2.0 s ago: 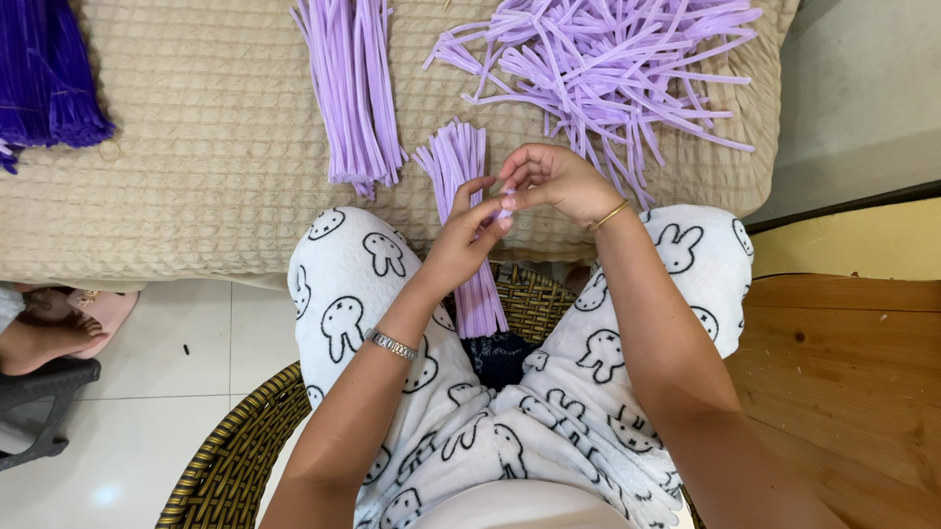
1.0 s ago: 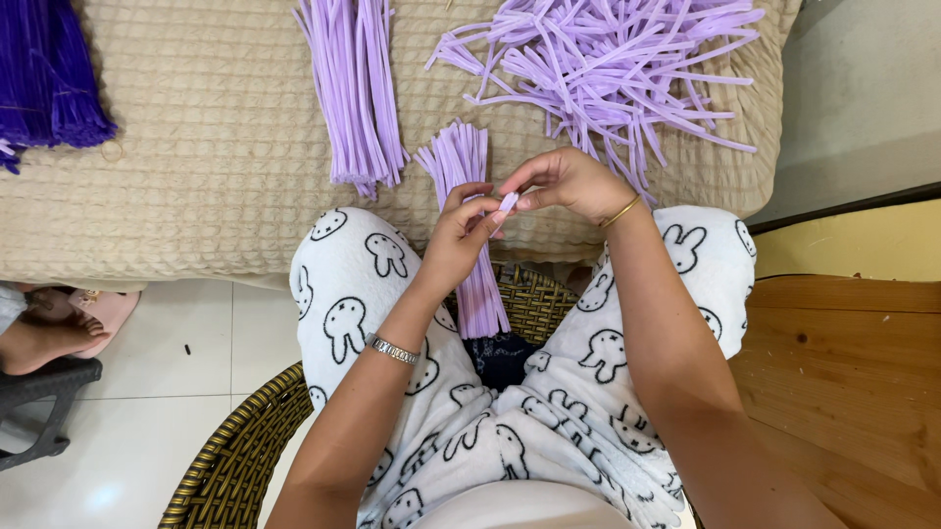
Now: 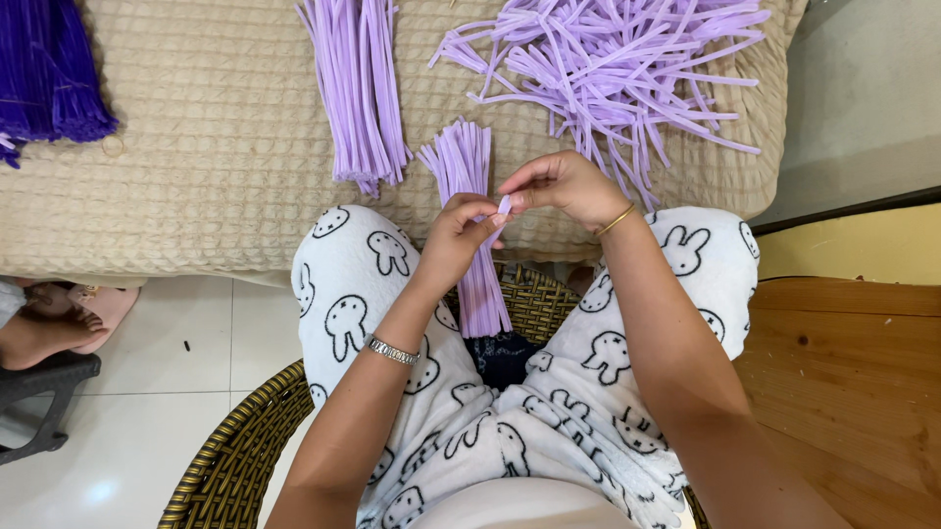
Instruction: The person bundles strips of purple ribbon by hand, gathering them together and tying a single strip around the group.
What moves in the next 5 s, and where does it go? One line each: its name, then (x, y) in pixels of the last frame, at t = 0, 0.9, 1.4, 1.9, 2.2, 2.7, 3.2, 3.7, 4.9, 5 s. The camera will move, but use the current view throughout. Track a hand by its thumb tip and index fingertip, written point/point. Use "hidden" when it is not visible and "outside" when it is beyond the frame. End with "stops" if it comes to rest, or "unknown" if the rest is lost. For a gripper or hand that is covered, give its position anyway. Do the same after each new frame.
small folded bunch of lilac strips: (503, 209) (512, 219) (507, 198) (518, 204) (526, 230) (517, 221) (447, 181) (443, 181) hidden hidden
single lilac tying strip: hidden hidden hidden hidden hidden hidden hidden (490, 264) (489, 232) (489, 233)
left hand: (505, 217)/(504, 214) (515, 244)/(499, 226) (509, 226)/(496, 204) (518, 243)/(513, 229) (529, 255)/(532, 255) (517, 229)/(518, 228) (454, 178)/(466, 179) (444, 169)/(458, 188) (451, 183)/(466, 196) (450, 183)/(466, 196)
right hand: (508, 207)/(504, 187) (518, 200)/(517, 181) (524, 170)/(526, 156) (528, 170)/(527, 157) (522, 192)/(519, 176) (496, 209)/(485, 190) (475, 224)/(481, 212) (472, 234)/(477, 221) (485, 206)/(491, 198) (488, 209)/(491, 197)

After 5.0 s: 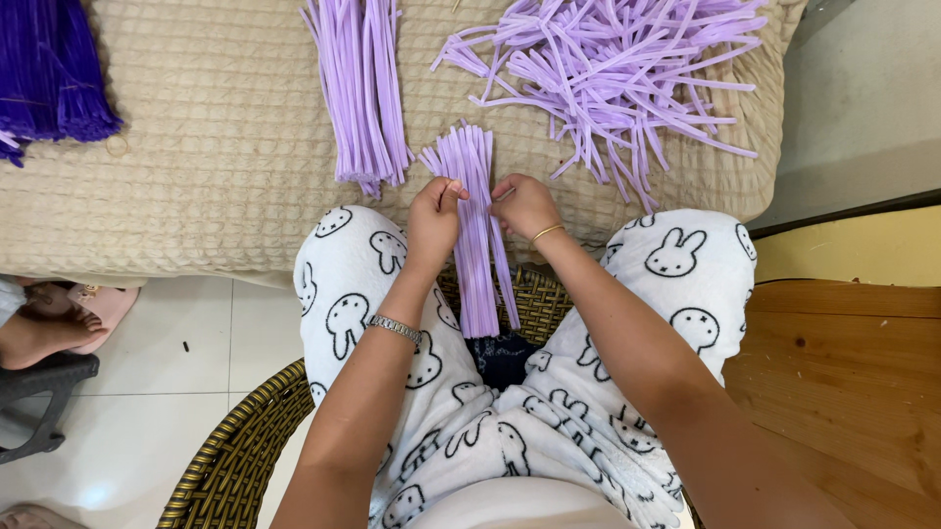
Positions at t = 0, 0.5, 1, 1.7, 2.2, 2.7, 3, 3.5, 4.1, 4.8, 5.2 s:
small folded bunch of lilac strips: hidden hidden hidden hidden hidden (435, 177) (454, 185) hidden hidden (453, 206) (469, 219)
single lilac tying strip: (491, 235) (493, 235) (479, 214) (452, 224) (487, 268) (486, 260) (507, 257) (539, 264) (508, 234) (499, 265) (504, 275)
left hand: (453, 185)/(468, 198) (456, 187)/(469, 202) (441, 158)/(444, 172) (377, 150)/(379, 170) (473, 171)/(470, 192) (413, 150)/(443, 185) (443, 156)/(462, 189) (479, 179)/(465, 197) (459, 169)/(446, 184) (468, 217)/(458, 218) (484, 232)/(471, 231)
right hand: (490, 211)/(493, 200) (493, 208)/(496, 202) (484, 222)/(485, 215) (496, 256)/(492, 266) (460, 206)/(460, 216) (462, 218)/(460, 228) (465, 212)/(464, 223) (472, 191)/(471, 180) (473, 203)/(463, 188) (501, 177)/(490, 158) (486, 184)/(478, 177)

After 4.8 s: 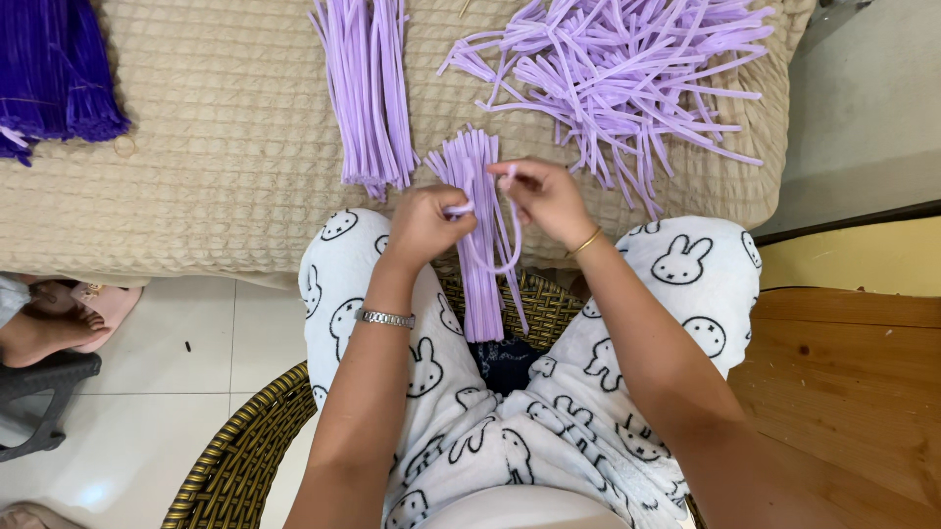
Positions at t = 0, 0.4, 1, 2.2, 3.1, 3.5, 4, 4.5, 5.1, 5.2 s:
small folded bunch of lilac strips: (457, 210) (473, 223) (472, 208) hidden (473, 198) (452, 188) (452, 189) (449, 188) (492, 202) (495, 202)
single lilac tying strip: (503, 269) (507, 280) (519, 272) (528, 144) (544, 231) (550, 263) (534, 257) (535, 254) (570, 249) (573, 248)
left hand: (472, 221)/(462, 222) (488, 236)/(475, 234) (496, 210)/(483, 219) (483, 198)/(483, 221) (461, 189)/(464, 168) (482, 175)/(488, 204) (483, 178)/(482, 204) (472, 171)/(469, 208) (488, 198)/(497, 184) (490, 200)/(495, 196)
right hand: (505, 181)/(495, 162) (491, 188)/(482, 181) (504, 165)/(503, 165) (582, 123)/(585, 104) (498, 198)/(499, 217) (481, 195)/(482, 217) (481, 194)/(486, 211) (488, 203)/(480, 204) (512, 205)/(505, 209) (513, 206)/(507, 211)

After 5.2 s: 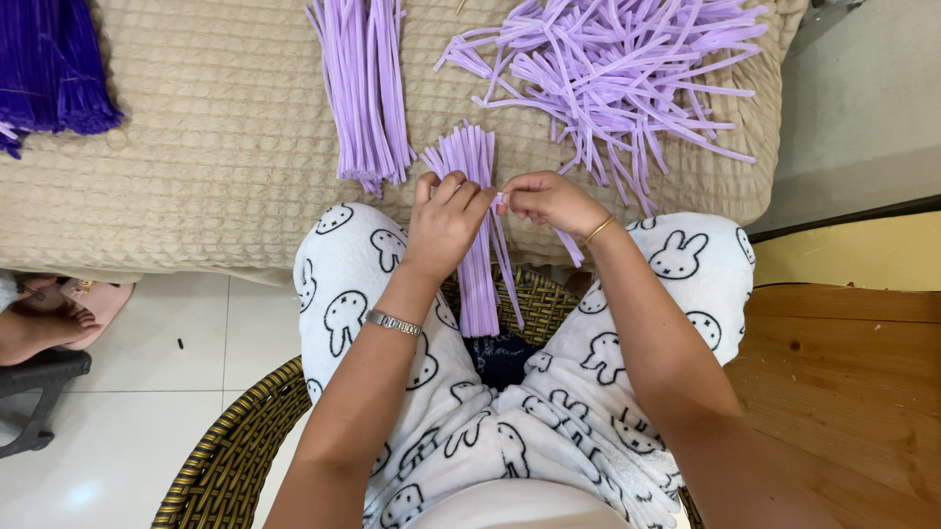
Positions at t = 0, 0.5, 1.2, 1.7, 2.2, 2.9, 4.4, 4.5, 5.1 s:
small folded bunch of lilac strips: (491, 198) (468, 233) (482, 200) (474, 219) (481, 196) (474, 198) (490, 215) (486, 219) (493, 232)
single lilac tying strip: (568, 244) hidden hidden (515, 175) (507, 135) (515, 162) (516, 175) (515, 173) (516, 188)
left hand: (486, 196)/(491, 192) (486, 213)/(485, 221) (491, 208)/(486, 181) (483, 193)/(491, 191) (491, 199)/(491, 191) (485, 197)/(484, 187) (496, 199)/(497, 202) (497, 193)/(499, 201) (502, 219)/(512, 238)
right hand: (509, 202)/(503, 208) (495, 202)/(494, 203) (501, 192)/(499, 191) (494, 175)/(498, 163) (491, 183)/(495, 175) (485, 189)/(492, 180) (499, 185)/(503, 177) (495, 185)/(498, 174) (503, 201)/(508, 194)

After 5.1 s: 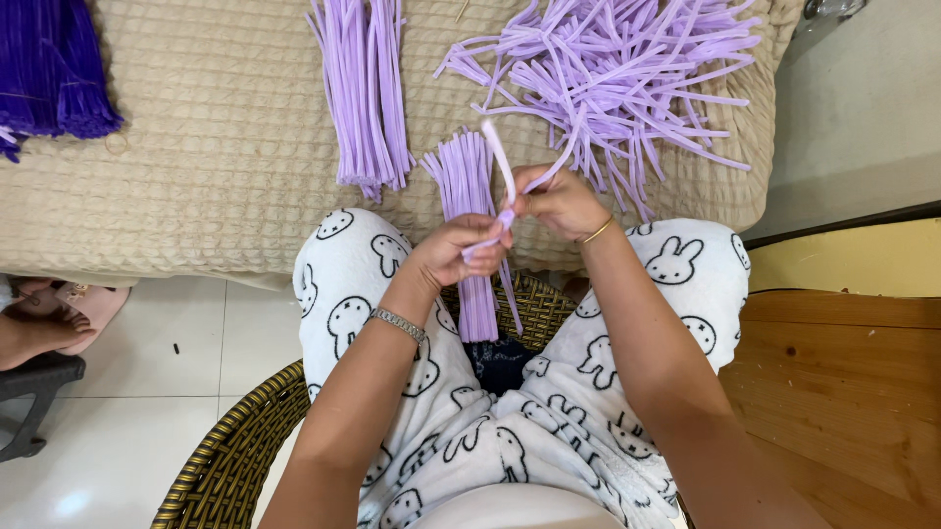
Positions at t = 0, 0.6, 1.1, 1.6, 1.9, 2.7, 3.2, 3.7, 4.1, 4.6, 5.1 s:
left hand: (499, 226)/(509, 244) (444, 180)/(461, 189) (457, 188)/(468, 193) (467, 195)/(475, 200) (478, 202)/(475, 198) (488, 202)/(480, 202) (484, 200)/(476, 205) (487, 200)/(478, 204) (480, 200)/(472, 199) (486, 204)/(478, 203) (487, 204)/(477, 202)
right hand: (499, 207)/(505, 200) (575, 132)/(578, 98) (486, 213)/(486, 205) (484, 209)/(488, 203) (483, 217)/(482, 208) (480, 220)/(484, 211) (475, 220)/(482, 205) (476, 218)/(482, 207) (481, 212)/(489, 199) (480, 223)/(487, 210) (482, 221)/(485, 212)

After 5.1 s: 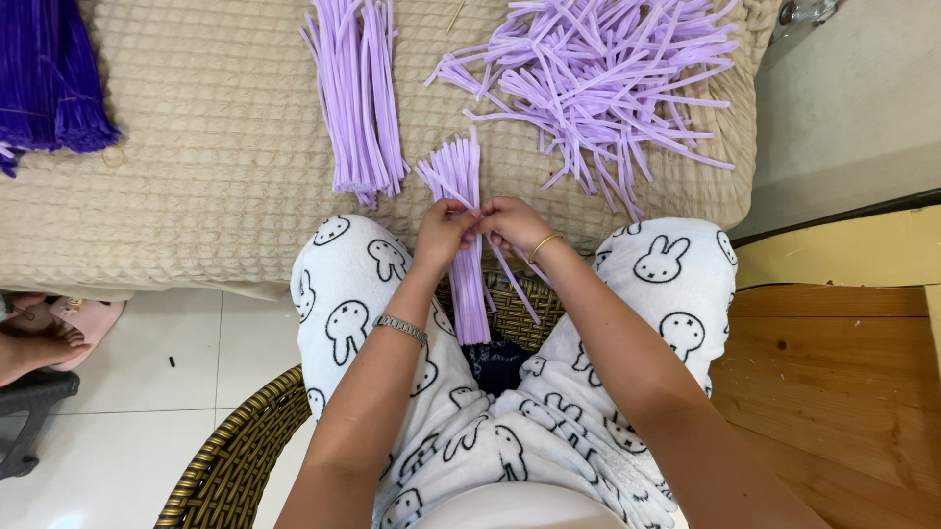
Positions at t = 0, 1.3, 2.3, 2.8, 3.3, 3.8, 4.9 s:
thin bunch of lilac strips: (484, 219) (496, 286) (454, 255) (440, 241) (442, 242) (450, 248) (472, 257)
single lilac strip: (506, 264) (506, 264) (506, 264) (511, 233) (502, 262) stops
left hand: (480, 212)/(470, 210) (449, 180)/(475, 194) (479, 215)/(484, 217) (459, 200)/(467, 209) (462, 200)/(470, 210) (477, 215)/(480, 222) (482, 212)/(481, 233)
right hand: (475, 228)/(478, 220) (453, 232)/(453, 240) (504, 187)/(500, 178) (525, 235)/(521, 237) (505, 263)/(502, 252) (501, 184)/(499, 176) (484, 206)/(484, 192)

